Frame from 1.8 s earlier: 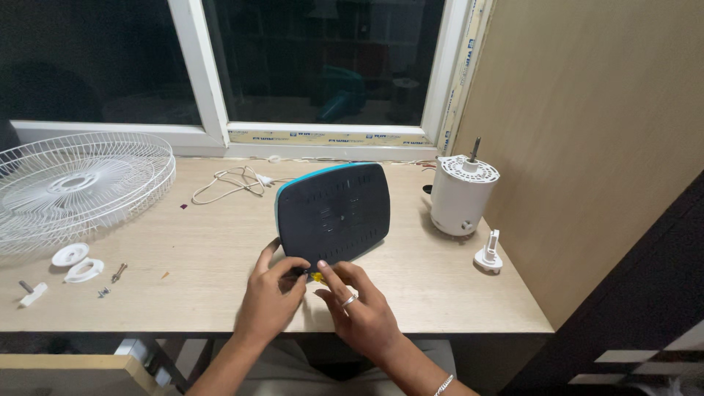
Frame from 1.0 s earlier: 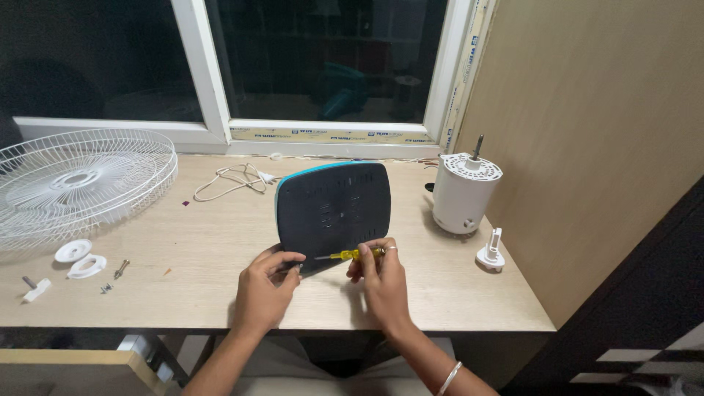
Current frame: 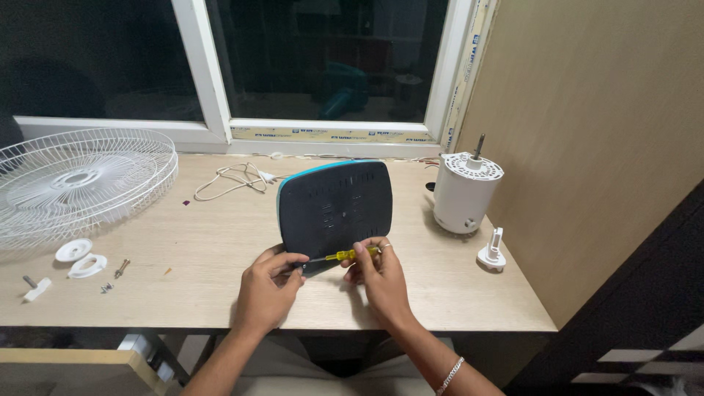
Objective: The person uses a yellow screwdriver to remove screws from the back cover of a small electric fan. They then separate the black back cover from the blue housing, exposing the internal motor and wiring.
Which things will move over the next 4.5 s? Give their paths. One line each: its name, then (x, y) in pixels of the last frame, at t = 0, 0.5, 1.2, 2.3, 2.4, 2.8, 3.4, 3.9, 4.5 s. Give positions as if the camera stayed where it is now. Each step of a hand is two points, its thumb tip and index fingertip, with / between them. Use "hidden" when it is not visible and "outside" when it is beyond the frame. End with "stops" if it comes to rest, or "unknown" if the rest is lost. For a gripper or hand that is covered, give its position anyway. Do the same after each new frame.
yellow screwdriver: (344, 255) (343, 260) (331, 265) (326, 272) (327, 272) (319, 273) (321, 275) (317, 271) (319, 270)
left hand: (302, 270)/(307, 259) (303, 271)/(306, 264) (303, 269)/(303, 262) (298, 266)/(280, 264) (297, 267)/(281, 264) (299, 267)/(281, 267) (299, 266)/(281, 267) (298, 266)/(280, 267) (298, 268)/(284, 277)
right hand: (359, 246)/(356, 248) (356, 249)/(350, 253) (337, 265)/(338, 260) (327, 283)/(327, 253) (325, 284)/(325, 255) (328, 285)/(319, 261) (327, 287)/(322, 267) (329, 285)/(323, 268) (332, 280)/(326, 266)

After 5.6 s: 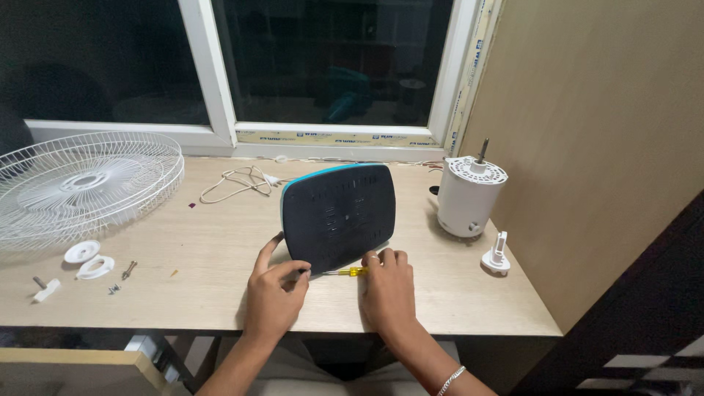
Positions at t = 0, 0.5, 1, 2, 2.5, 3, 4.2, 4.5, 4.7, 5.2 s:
yellow screwdriver: (352, 272) (353, 276) (363, 271) (375, 269) stops
right hand: (368, 276)/(367, 258) (355, 281)/(357, 267) (344, 289)/(346, 276) (347, 296)/(341, 286) (348, 295)/(341, 288) (347, 293)/(342, 288) (348, 290)/(330, 257) (345, 293)/(330, 260) (341, 290)/(327, 260) (337, 291)/(329, 274)

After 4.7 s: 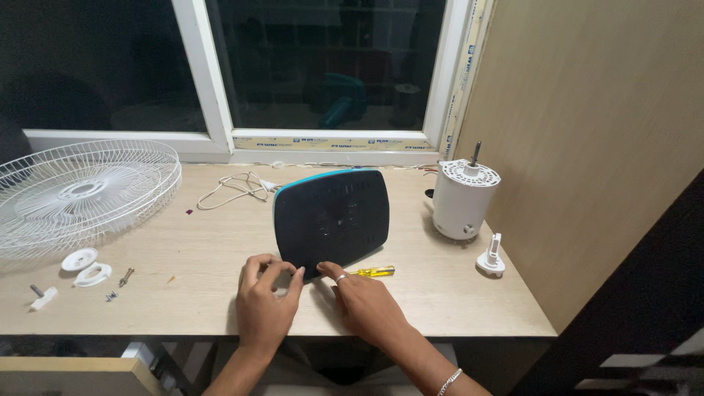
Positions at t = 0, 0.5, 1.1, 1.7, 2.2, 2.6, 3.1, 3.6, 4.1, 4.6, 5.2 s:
left hand: (301, 273)/(292, 273) (306, 277)/(309, 266) (319, 287)/(320, 271) (324, 291)/(319, 283) (310, 284)/(315, 280) (296, 278)/(299, 276) (252, 278)/(254, 266) (185, 283)/(183, 274) (85, 303)/(78, 298) (78, 307)/(67, 300) (84, 285)/(75, 279)
right hand: (337, 293)/(323, 262) (333, 293)/(325, 277) (324, 291)/(326, 281) (324, 293)/(325, 284) (322, 300)/(321, 291) (298, 296)/(300, 287) (255, 291)/(256, 277) (204, 293)/(203, 274) (165, 298)/(163, 280) (151, 302)/(133, 277) (154, 299)/(150, 274)

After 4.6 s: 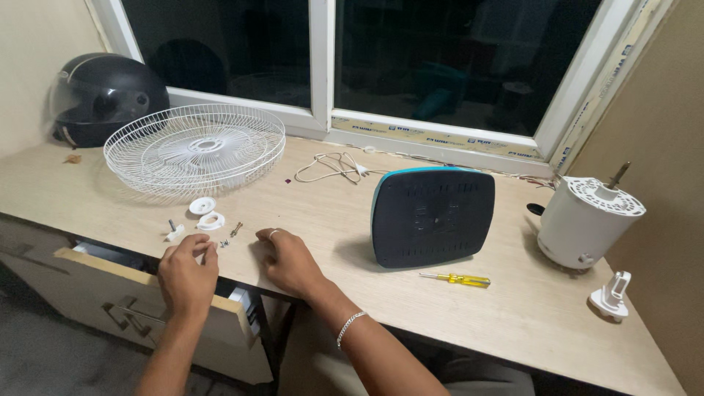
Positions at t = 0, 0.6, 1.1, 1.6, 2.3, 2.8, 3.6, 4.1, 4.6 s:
left hand: (212, 248)/(205, 240) (222, 231)/(216, 225) (355, 217)/(353, 211) (401, 214)/(388, 200) (396, 209)/(387, 198) (391, 204)/(378, 192) (398, 209)/(381, 196) (402, 201)/(383, 186) (446, 245)/(444, 239)
right hand: (271, 259)/(259, 233) (278, 258)/(276, 234) (360, 247)/(363, 219) (451, 229)/(461, 209) (483, 217)/(512, 206) (480, 216)/(504, 208) (478, 223)/(504, 213) (502, 214)/(517, 203) (543, 192)/(476, 191)

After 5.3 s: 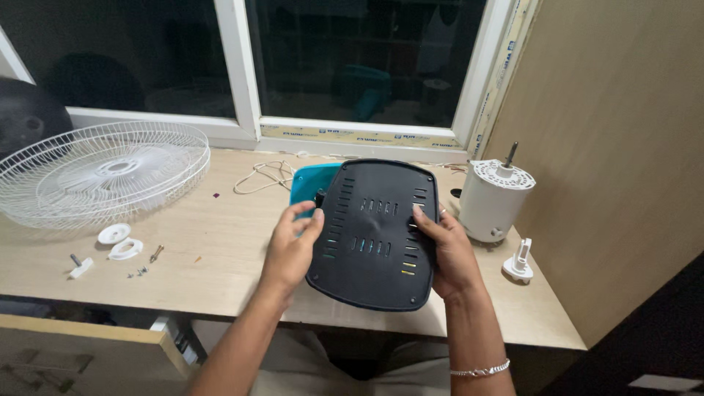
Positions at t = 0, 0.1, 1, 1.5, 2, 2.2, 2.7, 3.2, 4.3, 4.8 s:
black vented back cover: (373, 233) (373, 239) (398, 192) (392, 188) (327, 192) (358, 189) (411, 205) (414, 208) (426, 196) (426, 196)
blue fan base housing: (316, 189) (316, 189) (316, 189) (334, 212) (262, 210) (293, 205) stops
left hand: (319, 215)/(313, 207) (326, 215)/(333, 209) (315, 219)/(288, 212) (298, 214)/(303, 224) (236, 211)/(247, 218) (233, 205)/(211, 209) (384, 221)/(375, 207) (391, 217)/(380, 211) (410, 206)/(404, 191) (358, 205)/(363, 191)
right hand: (418, 210)/(411, 203) (416, 212)/(409, 208) (434, 214)/(429, 211) (429, 210)/(428, 205) (367, 204)/(358, 200) (397, 202)/(386, 197) (443, 218)/(437, 221) (446, 218)/(459, 217) (420, 215)/(425, 206) (361, 214)/(359, 205)

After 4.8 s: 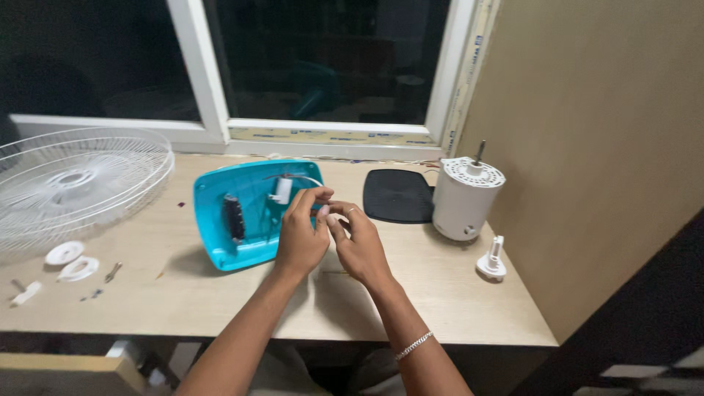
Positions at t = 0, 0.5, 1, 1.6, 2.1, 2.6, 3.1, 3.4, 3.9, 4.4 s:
yellow screwdriver: (365, 270) (365, 270) (365, 270) (365, 270) (356, 271) (346, 259) (313, 261) (309, 260) (305, 266) (306, 268)
blue fan base housing: (254, 212) (254, 212) (254, 212) (265, 207) (274, 207) (286, 211) (297, 211) stops
left hand: (325, 208)/(330, 193) (281, 234)/(282, 218) (221, 230)/(212, 222) (248, 238)/(229, 226) (254, 243)/(241, 228) (262, 249)/(254, 230) (275, 251)/(268, 236) stops
right hand: (329, 217)/(328, 208) (289, 242)/(286, 232) (285, 266)/(282, 258) (310, 273)/(305, 260) (340, 273)/(345, 263) (342, 266)/(340, 259) (301, 267)/(307, 254) (301, 265)/(306, 250) (294, 265)/(298, 255) (298, 268)/(304, 258)

